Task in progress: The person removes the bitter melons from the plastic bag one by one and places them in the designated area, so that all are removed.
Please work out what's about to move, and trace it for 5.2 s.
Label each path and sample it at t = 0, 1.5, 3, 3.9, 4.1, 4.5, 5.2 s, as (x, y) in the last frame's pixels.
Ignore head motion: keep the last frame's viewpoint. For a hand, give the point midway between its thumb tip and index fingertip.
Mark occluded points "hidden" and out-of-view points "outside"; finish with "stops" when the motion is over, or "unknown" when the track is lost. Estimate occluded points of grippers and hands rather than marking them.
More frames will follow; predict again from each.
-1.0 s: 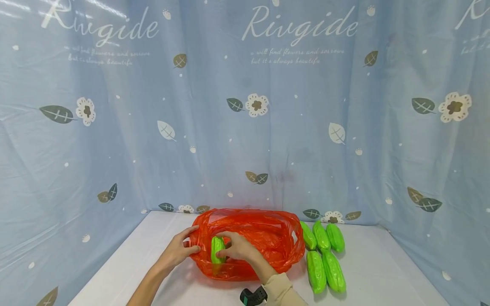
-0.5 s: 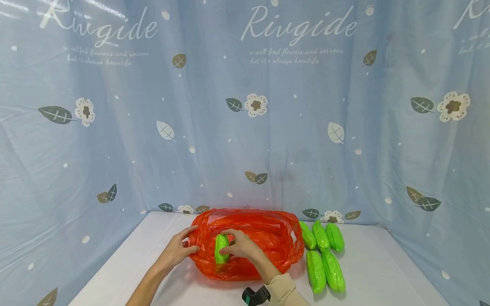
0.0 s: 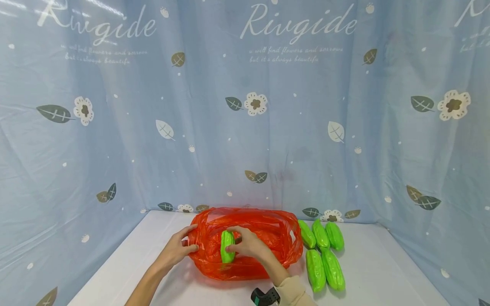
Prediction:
green bitter melon: (227, 247) (253, 239) (281, 250) (303, 250) (307, 251) (313, 252) (322, 255)
right hand: (223, 244) (251, 232) (279, 241) (302, 241) (306, 242) (314, 244) (322, 246)

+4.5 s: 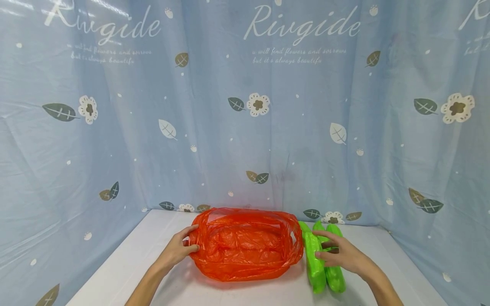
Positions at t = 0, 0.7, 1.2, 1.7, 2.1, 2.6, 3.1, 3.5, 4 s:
green bitter melon: (314, 253) (322, 256) (333, 258) (348, 263) (350, 267) (350, 272) stops
right hand: (315, 245) (323, 247) (334, 249) (348, 254) (349, 257) (348, 263) stops

